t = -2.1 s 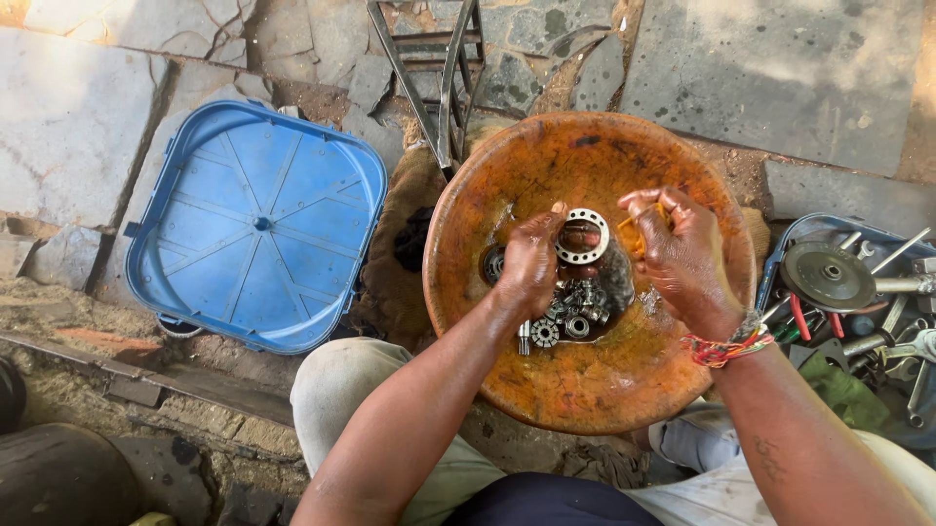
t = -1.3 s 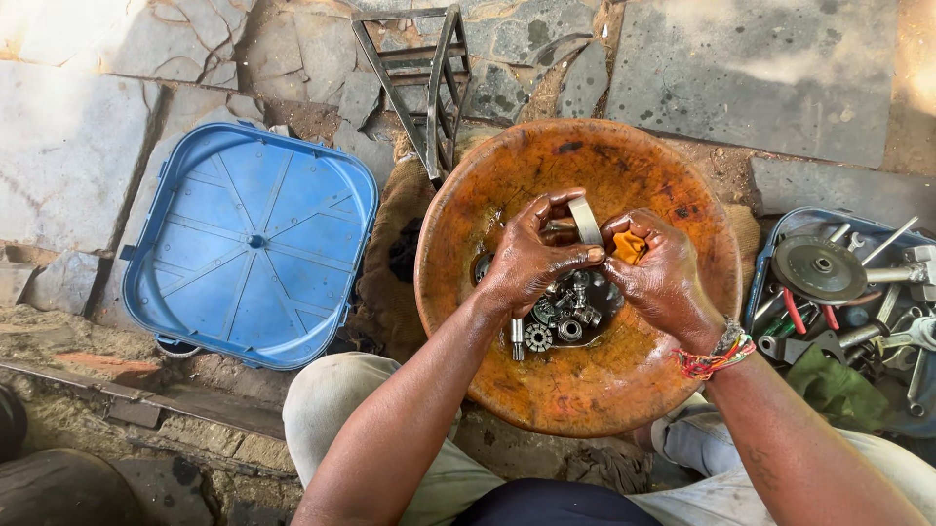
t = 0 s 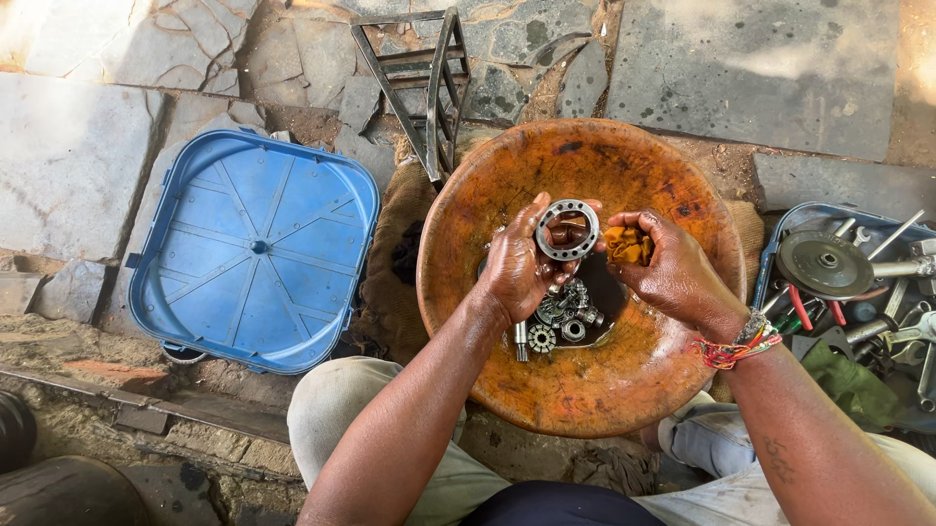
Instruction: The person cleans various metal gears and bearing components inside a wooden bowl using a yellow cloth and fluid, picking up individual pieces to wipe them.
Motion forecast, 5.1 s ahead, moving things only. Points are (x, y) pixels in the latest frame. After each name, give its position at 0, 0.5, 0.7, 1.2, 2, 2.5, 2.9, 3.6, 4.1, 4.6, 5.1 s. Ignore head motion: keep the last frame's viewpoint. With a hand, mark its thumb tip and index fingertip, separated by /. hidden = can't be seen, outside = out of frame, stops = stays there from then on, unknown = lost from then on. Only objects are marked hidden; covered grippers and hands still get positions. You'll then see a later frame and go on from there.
perforated steel bearing ring: (567, 231) (599, 233) (601, 236) (594, 233) (591, 231) (544, 192) (548, 194) (528, 218) (509, 258) (504, 279) (545, 250)
yellow cloth: (626, 244) (636, 246) (635, 248) (639, 252) (636, 249) (601, 273) (593, 275) (602, 282) stops
cream toothbrush: hidden hidden hidden hidden hidden hidden hidden hidden hidden (612, 269) (670, 262)
left hand: (539, 193)/(590, 208) (598, 253)/(593, 239) (601, 269)/(597, 245) (600, 267)/(582, 198) (604, 264)/(572, 193) (561, 210)/(524, 175) (560, 212)/(529, 170) (544, 234)/(527, 202) (512, 265)/(503, 235) (504, 280)/(498, 257) (537, 226)/(539, 221)
right hand: (610, 269)/(612, 228) (620, 235)/(607, 211) (620, 237)/(607, 212) (629, 236)/(612, 206) (625, 234)/(614, 207) (595, 284)/(595, 259) (600, 287)/(590, 255) (933, 180)/outside (763, 272)/(756, 264) (609, 309)/(611, 312) (706, 297)/(694, 274)

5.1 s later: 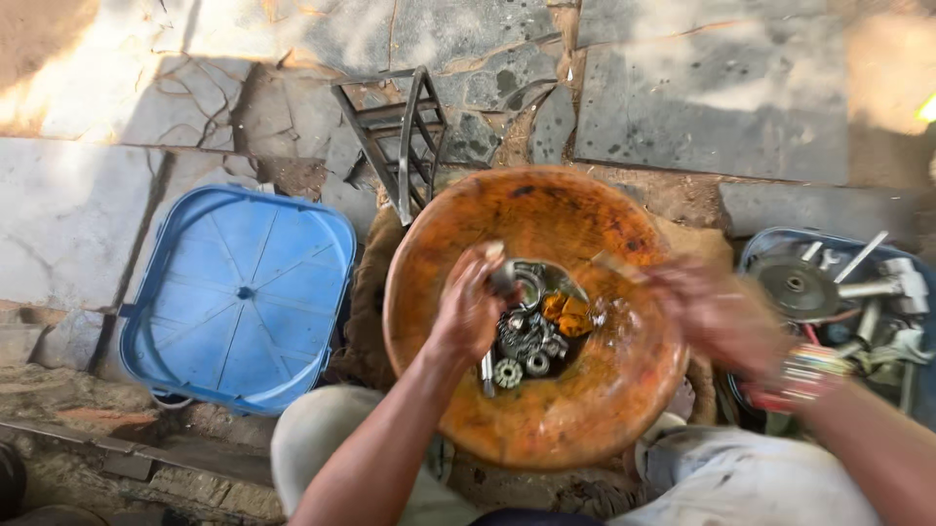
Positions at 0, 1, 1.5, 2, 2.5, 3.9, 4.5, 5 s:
perforated steel bearing ring: (502, 276) (504, 275) hidden hidden hidden hidden hidden (501, 303)
yellow cloth: (566, 313) (538, 290) (533, 296) (540, 301) (489, 271) (496, 265) (496, 262) (507, 271)
cream toothbrush: (623, 270) (561, 276) (567, 300) (574, 325) hidden hidden hidden hidden
left hand: (489, 255)/(493, 249) (509, 280)/(515, 275) (501, 284)/(502, 283) (510, 309)/(509, 302) (489, 268)/(483, 257) (505, 270)/(507, 268) (498, 267)/(508, 271) (494, 262)/(502, 253)
right hand: (662, 300)/(647, 279) (552, 271)/(558, 286) (568, 266)/(559, 267) (555, 279)/(546, 282) (529, 329)/(510, 329) (531, 300)/(522, 262) (509, 289)/(494, 274) (592, 299)/(596, 308)

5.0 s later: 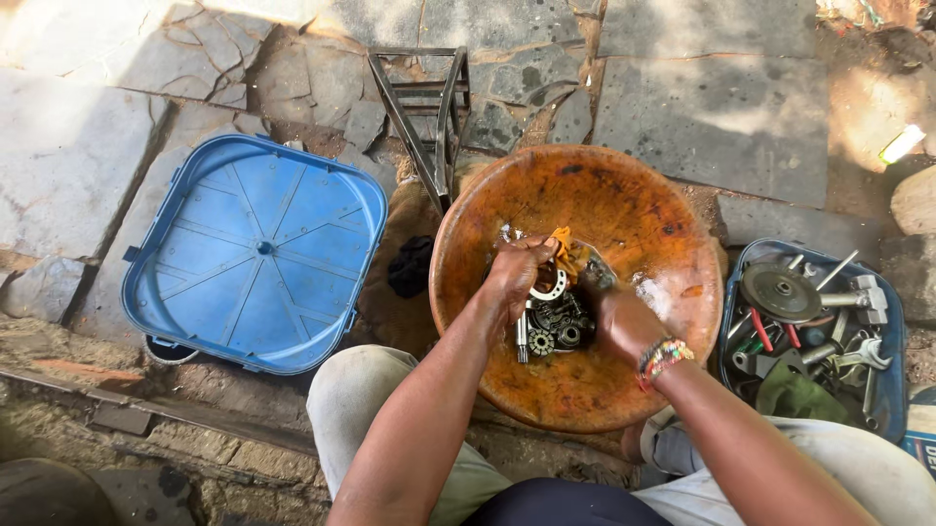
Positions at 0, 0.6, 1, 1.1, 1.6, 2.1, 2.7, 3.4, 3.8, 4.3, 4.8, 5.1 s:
perforated steel bearing ring: (547, 282) (539, 276) (538, 264) (547, 255) (551, 251) (549, 246) (539, 241) (539, 257) (545, 261) (544, 268) (545, 254) (526, 249)
yellow cloth: (563, 251) (545, 259) (554, 264) (554, 273) (586, 274) stops
cream toothbrush: hidden (597, 284) (603, 267) (603, 269) (578, 277) (555, 284) (552, 265) (565, 270) (578, 270) (563, 258) (580, 238) (585, 290)
left hand: (552, 241)/(554, 237) (537, 237)/(517, 222) (542, 227)/(543, 232) (548, 227)/(555, 229) (549, 226)/(546, 219) (531, 213)/(563, 219) (494, 213)/(543, 213) (499, 216)/(547, 221) (503, 218)/(549, 226) (520, 230)/(551, 238) (520, 227)/(551, 237) (498, 219)/(531, 225)
right hand: (612, 301)/(613, 311) (617, 305)/(592, 272) (618, 293)/(595, 264) (619, 287)/(598, 258) (571, 291)/(567, 282) (573, 293)/(560, 270) (566, 301)/(556, 267) (582, 307)/(565, 265) (583, 308)/(566, 269) (571, 302)/(554, 266) (586, 303)/(571, 276) (591, 313)/(580, 300)

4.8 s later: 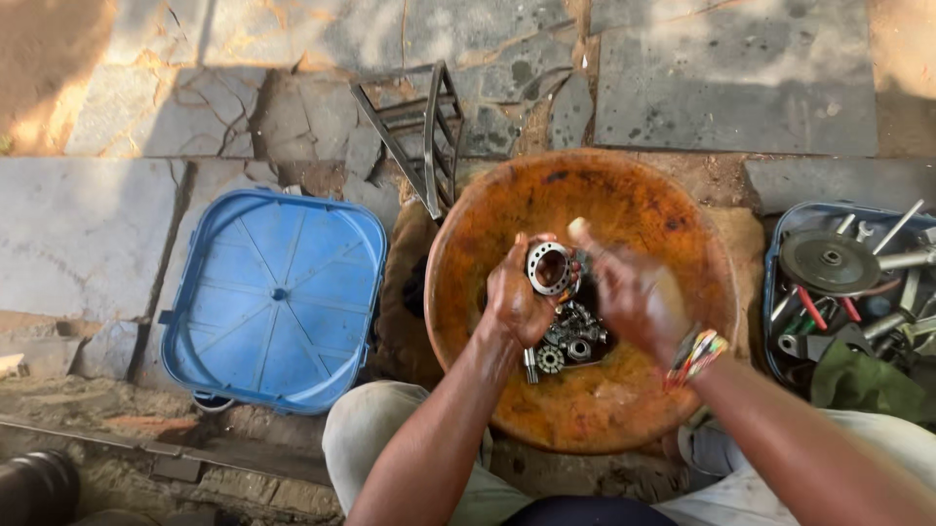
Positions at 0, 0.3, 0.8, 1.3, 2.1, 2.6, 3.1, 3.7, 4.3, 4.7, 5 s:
perforated steel bearing ring: (548, 267) (530, 264) (554, 272) (562, 287) (544, 266) (540, 265) (535, 251) (555, 270) (550, 269) (546, 258) (559, 263)
yellow cloth: (563, 297) (563, 297) (547, 275) (531, 255) (562, 286) (557, 290) (562, 286) (568, 283) (574, 280) (563, 287) (528, 247)
cream toothbrush: (588, 243) (604, 295) (558, 278) (576, 266) (626, 265) (572, 268) (565, 256) (556, 268) (614, 239) (605, 259) (581, 257)
left hand: (518, 243)/(552, 249) (496, 237)/(532, 239) (521, 249)/(560, 248) (540, 266)/(569, 260) (526, 237)/(545, 238) (508, 236)/(540, 235) (502, 235)/(534, 229) (521, 242)/(558, 233) (523, 240)/(557, 238) (568, 276)/(555, 242) (570, 268)/(564, 239)
right hand: (602, 311)/(584, 284) (613, 319)/(601, 305) (573, 290)/(558, 258) (617, 287)/(586, 278) (636, 300)/(624, 275) (603, 300)/(577, 257) (596, 300)/(563, 283) (588, 294)/(557, 261) (624, 278)/(602, 245) (623, 288)/(596, 257) (602, 285)/(572, 250)

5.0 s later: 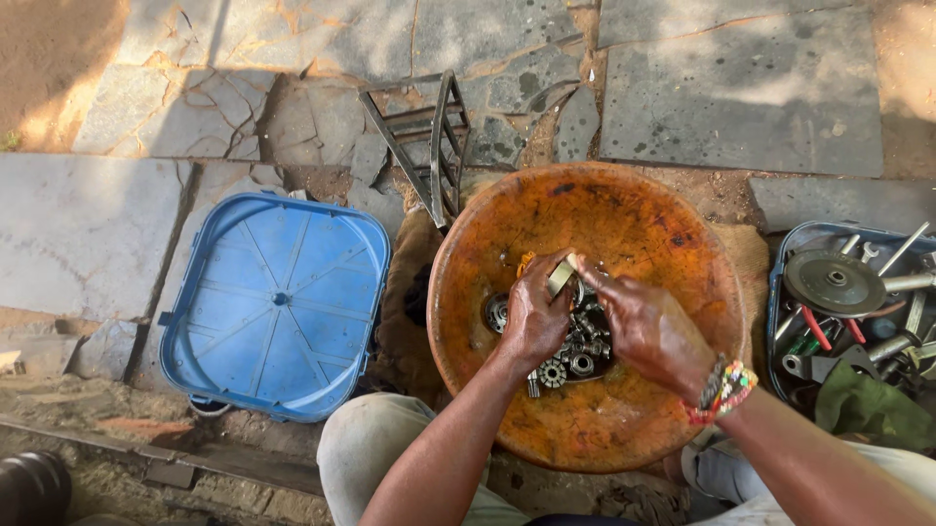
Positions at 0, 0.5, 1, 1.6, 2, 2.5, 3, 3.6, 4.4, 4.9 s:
perforated steel bearing ring: (560, 276) (555, 282) (566, 283) (557, 280) (564, 290) stops
cream toothbrush: (582, 270) (562, 286) (559, 295) (586, 274) (572, 286) (573, 276) (584, 280) (564, 301) (587, 271) (550, 306)
left hand: (572, 281)/(566, 251) (569, 293)/(566, 256) (568, 292)/(571, 262) (569, 300)/(544, 253) (533, 256)/(577, 257) (520, 262)/(571, 264) (526, 253)/(566, 256) (526, 263)/(566, 271) (536, 266)/(569, 274) (535, 264)/(570, 280)
right hand: (604, 299)/(573, 263) (606, 316)/(581, 285) (590, 314)/(564, 277) (605, 301)/(582, 263) (592, 310)/(570, 273) (584, 298)/(554, 252) (589, 306)/(576, 260) (580, 307)/(561, 265) (598, 304)/(588, 259) (579, 333)/(559, 303)

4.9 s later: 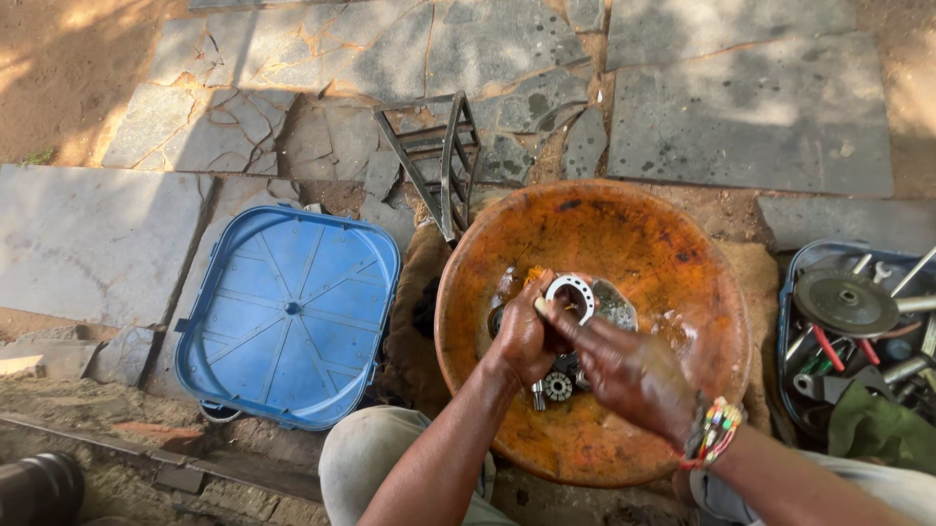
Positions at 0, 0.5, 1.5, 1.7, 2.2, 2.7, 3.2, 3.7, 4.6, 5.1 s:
perforated steel bearing ring: (569, 301) (548, 291) (544, 295) (536, 288) (535, 288) (564, 303) (570, 307) (548, 304) (550, 299) (556, 293)
yellow cloth: (535, 276) (568, 320) (567, 325) (565, 330) (559, 316) (548, 296) (538, 277) (570, 324) (569, 318) (569, 314)
cream toothbrush: (554, 316) (589, 294) (555, 342) (572, 318) (605, 311) (563, 311) (552, 310) (627, 296) (561, 319) (576, 324)
left hand: (540, 274)/(575, 290) (518, 261)/(542, 263) (512, 263)/(547, 264) (506, 259)/(540, 259) (512, 258)/(539, 256) (539, 275)/(566, 273) (539, 291)/(567, 283) (528, 273)/(556, 275) (525, 268)/(554, 270) (567, 280)/(572, 280)
right hand: (583, 343)/(563, 313) (600, 333)/(580, 291) (584, 360)/(560, 324) (601, 341)/(581, 301) (618, 324)/(599, 296) (587, 311)/(567, 268) (585, 324)/(564, 286) (641, 310)/(624, 289) (595, 313)/(573, 282) (588, 338)/(577, 331)

